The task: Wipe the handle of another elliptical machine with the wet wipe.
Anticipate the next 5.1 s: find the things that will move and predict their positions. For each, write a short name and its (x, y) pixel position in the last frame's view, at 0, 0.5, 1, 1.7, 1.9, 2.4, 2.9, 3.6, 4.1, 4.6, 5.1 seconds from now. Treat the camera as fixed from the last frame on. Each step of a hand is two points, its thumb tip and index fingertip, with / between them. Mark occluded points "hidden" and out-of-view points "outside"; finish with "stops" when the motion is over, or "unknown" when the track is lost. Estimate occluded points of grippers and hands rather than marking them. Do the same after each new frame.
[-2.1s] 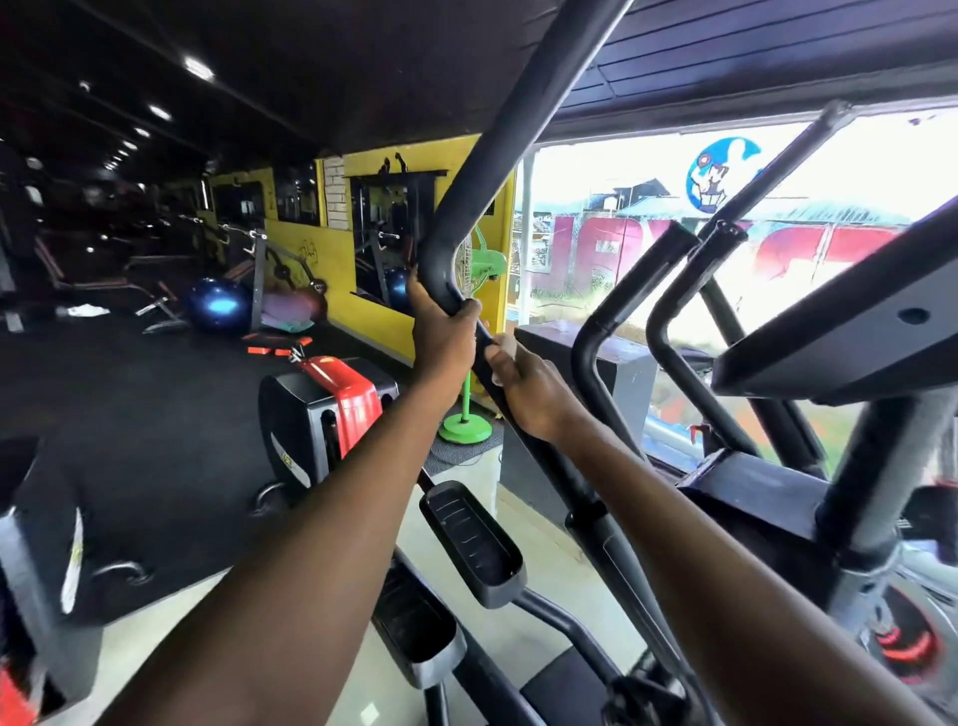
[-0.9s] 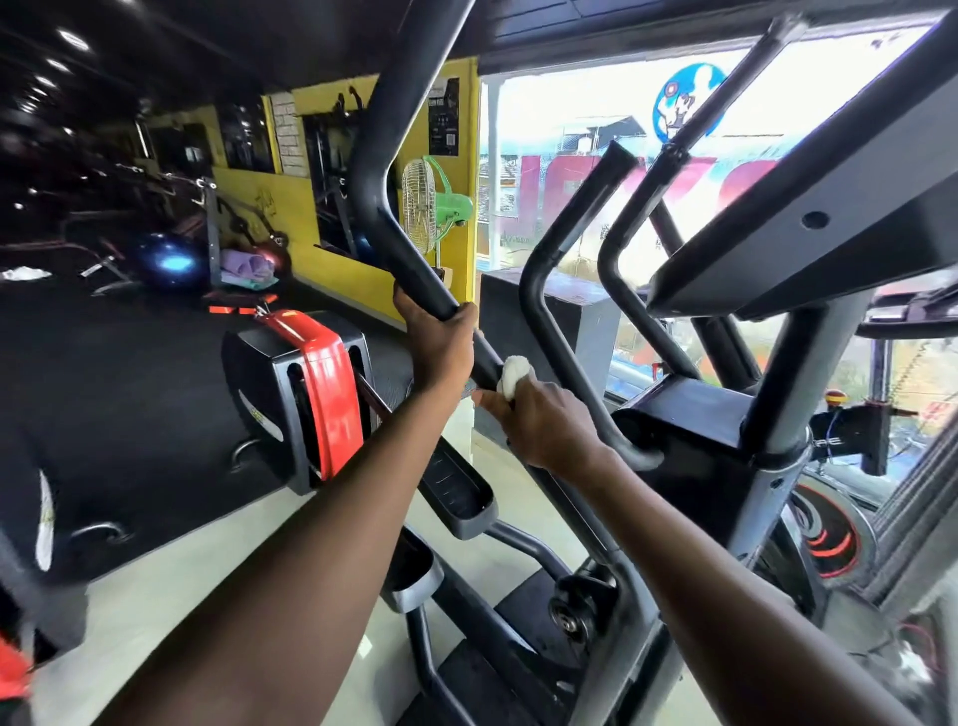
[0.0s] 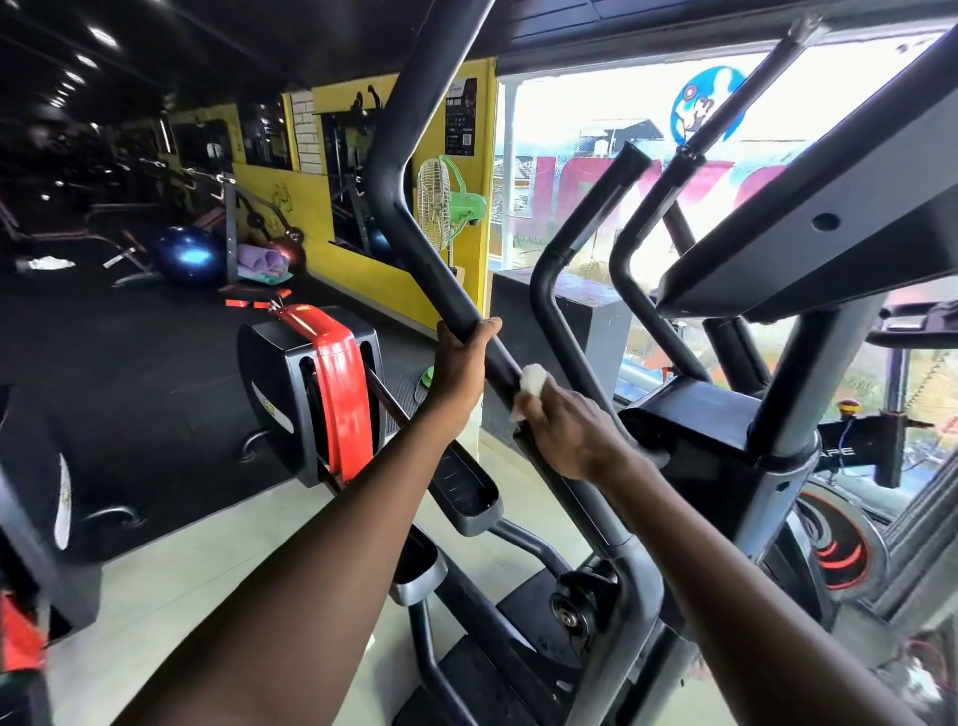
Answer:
white wet wipe: (531, 382) (519, 360) (490, 349) (507, 355) (491, 324) (455, 322) (430, 302) (397, 277) (396, 335) (394, 313) (439, 294)
left hand: (501, 318)/(477, 320) (493, 323)/(481, 320) (492, 322)/(493, 325) (444, 345)/(477, 356) (447, 341)/(459, 341) (413, 294)/(423, 292) (360, 205)/(370, 203) (385, 264)/(401, 265) (390, 312)/(400, 326) (396, 300)/(394, 306) (442, 277)/(436, 286)
right hand: (523, 395)/(530, 414) (489, 378)/(515, 384) (469, 381)/(494, 336) (495, 367)/(506, 354) (458, 338)/(483, 336) (436, 355)/(465, 290) (370, 226)/(402, 197) (410, 293)/(408, 248) (397, 337)/(383, 331) (406, 311)/(395, 304) (447, 285)/(448, 283)

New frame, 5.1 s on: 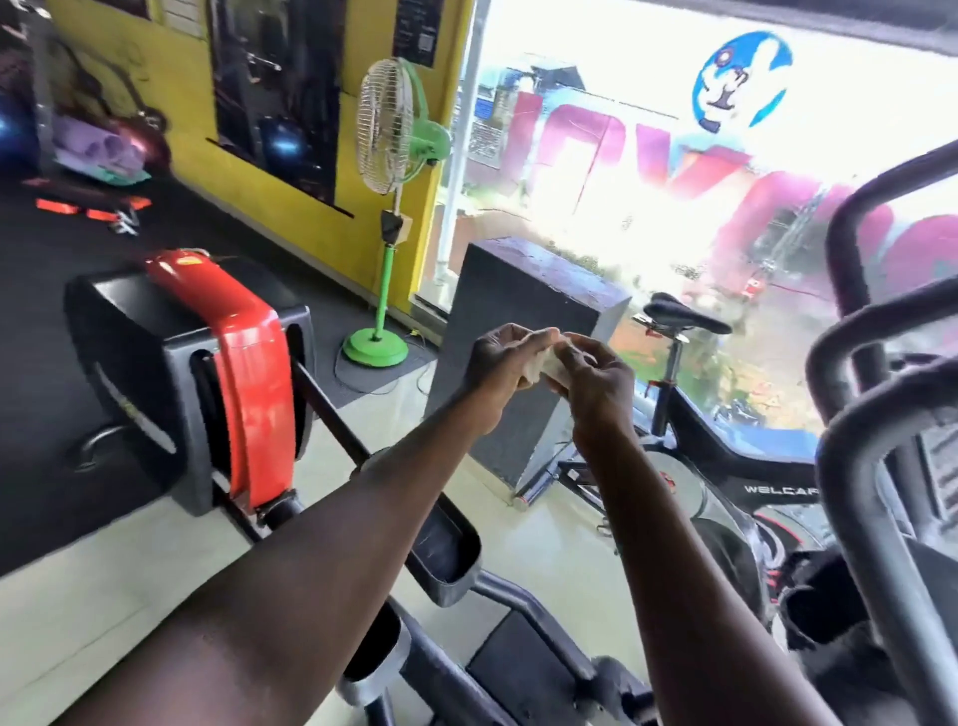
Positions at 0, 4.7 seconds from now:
white wet wipe: (545, 361) (828, 455)
left hand: (553, 329)/(544, 346) outside
right hand: (561, 346)/(560, 340) (866, 470)/(864, 457)

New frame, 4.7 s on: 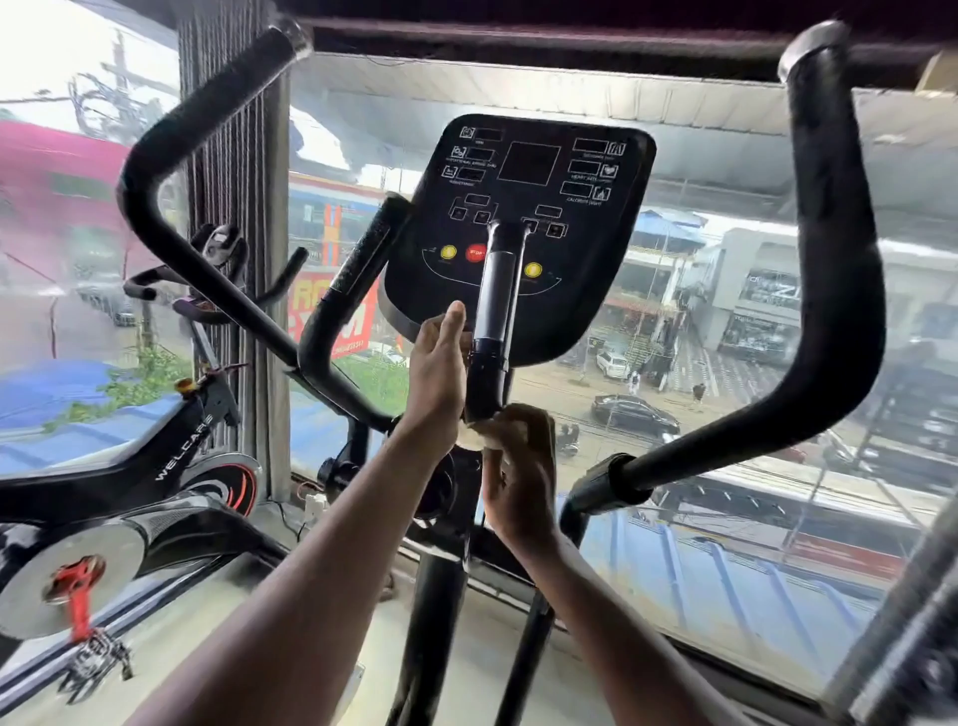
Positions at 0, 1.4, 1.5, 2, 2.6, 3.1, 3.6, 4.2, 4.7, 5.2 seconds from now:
white wet wipe: (474, 434) (519, 449) (517, 448) (525, 454) (530, 465) (541, 478) (502, 436) (499, 330) (497, 238) (491, 234)
left hand: (463, 308)/(476, 316) (511, 368)/(503, 372) (511, 369)/(504, 374) (510, 370)/(501, 373) (512, 370)/(502, 375) (509, 370)/(498, 374) (486, 348)/(500, 371) (428, 310)/(485, 321) (434, 264)/(465, 272) (439, 253)/(468, 264)
right hand: (501, 425)/(492, 419) (475, 496)/(530, 447) (470, 485)/(526, 442) (480, 482)/(525, 442) (490, 493)/(522, 455) (502, 486)/(504, 478) (475, 464)/(511, 420) (462, 376)/(458, 322) (461, 301)/(463, 256) (475, 287)/(468, 242)

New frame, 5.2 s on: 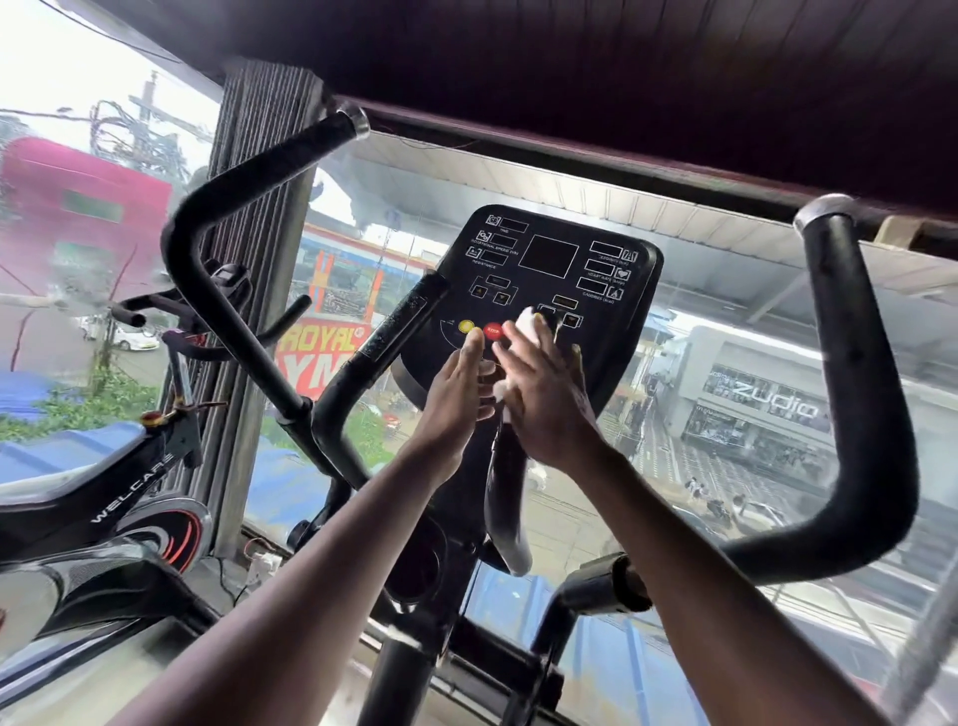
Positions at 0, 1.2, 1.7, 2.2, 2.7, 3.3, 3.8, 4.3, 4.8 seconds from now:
white wet wipe: (528, 323) (530, 332) (528, 374) (507, 417) (498, 441) (491, 501) (493, 520) (496, 536) (504, 555)
left hand: (480, 336)/(504, 349) (525, 344)/(541, 351) (514, 385)/(540, 384) (500, 432)/(527, 425) (490, 447)/(524, 445) (479, 495)/(511, 494) (481, 526)/(495, 498) (488, 536)/(508, 515) (499, 558)/(509, 550)
right hand: (508, 372)/(502, 327) (561, 378)/(574, 352) (548, 373)/(539, 368) (516, 364)/(517, 378) (516, 360)/(513, 380) stops

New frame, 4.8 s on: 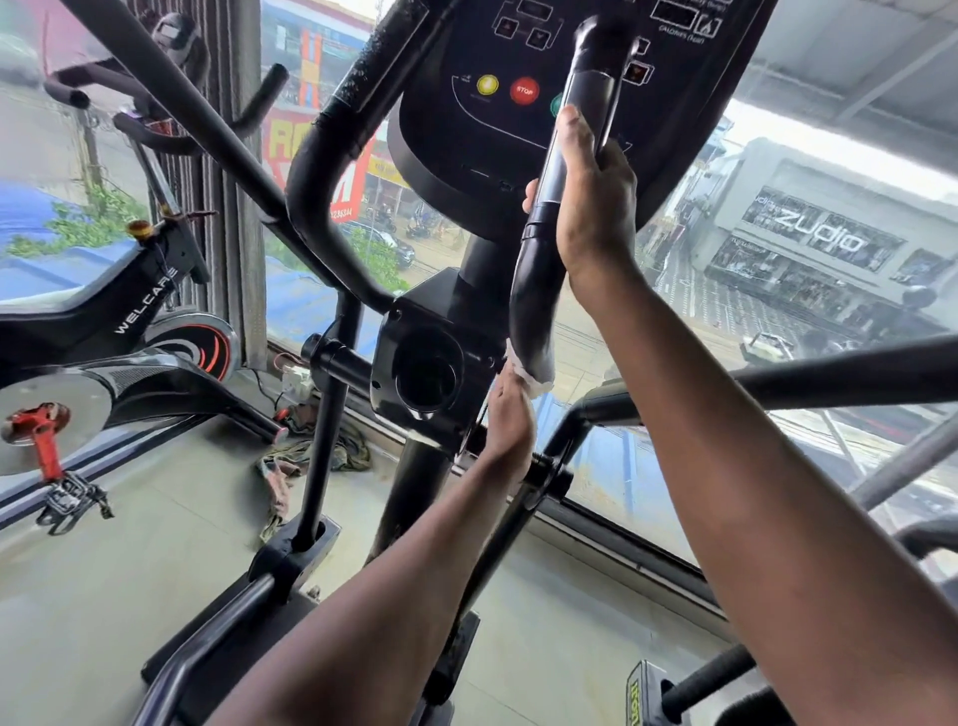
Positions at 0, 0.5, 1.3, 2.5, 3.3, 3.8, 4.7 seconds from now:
white wet wipe: (525, 370) (533, 387) (533, 376) (527, 298) (541, 339) (551, 367) (549, 358)
left hand: (520, 372)/(530, 365) (519, 373)/(548, 378) (516, 361)/(544, 373) (481, 224)/(479, 163) (571, 240)/(566, 239) (581, 255)/(574, 250) (568, 259)/(586, 280)
right hand: (559, 103)/(545, 145) (566, 103)/(547, 137) (564, 110)/(545, 139) (555, 311)/(545, 275) (566, 352)/(570, 319) (558, 355)/(547, 335) (565, 361)/(548, 340)

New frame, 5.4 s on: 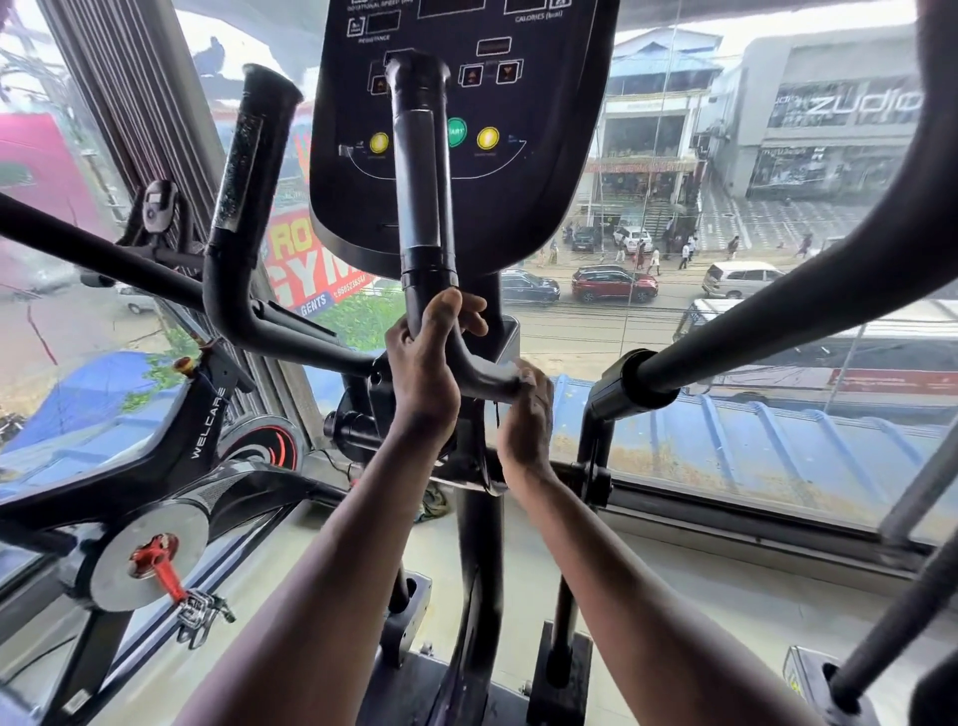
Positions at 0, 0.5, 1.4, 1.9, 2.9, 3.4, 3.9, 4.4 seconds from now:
white wet wipe: (515, 379) (460, 247) (412, 91) (442, 52) (400, 250) (422, 320) (423, 416) (235, 314)
left hand: (448, 293)/(484, 306) (383, 271)/(456, 286) (323, 120)/(391, 143) (304, 78)/(372, 104) (299, 186)/(377, 209) (383, 278)/(420, 291) (425, 398)/(436, 392) (215, 293)/(226, 281)
right hand: (527, 372)/(504, 361) (485, 277)/(468, 229) (360, 202)/(376, 126) (376, 147)/(420, 112) (389, 313)/(362, 289) (450, 381)/(391, 353) (430, 375)/(418, 369) (173, 323)/(196, 290)

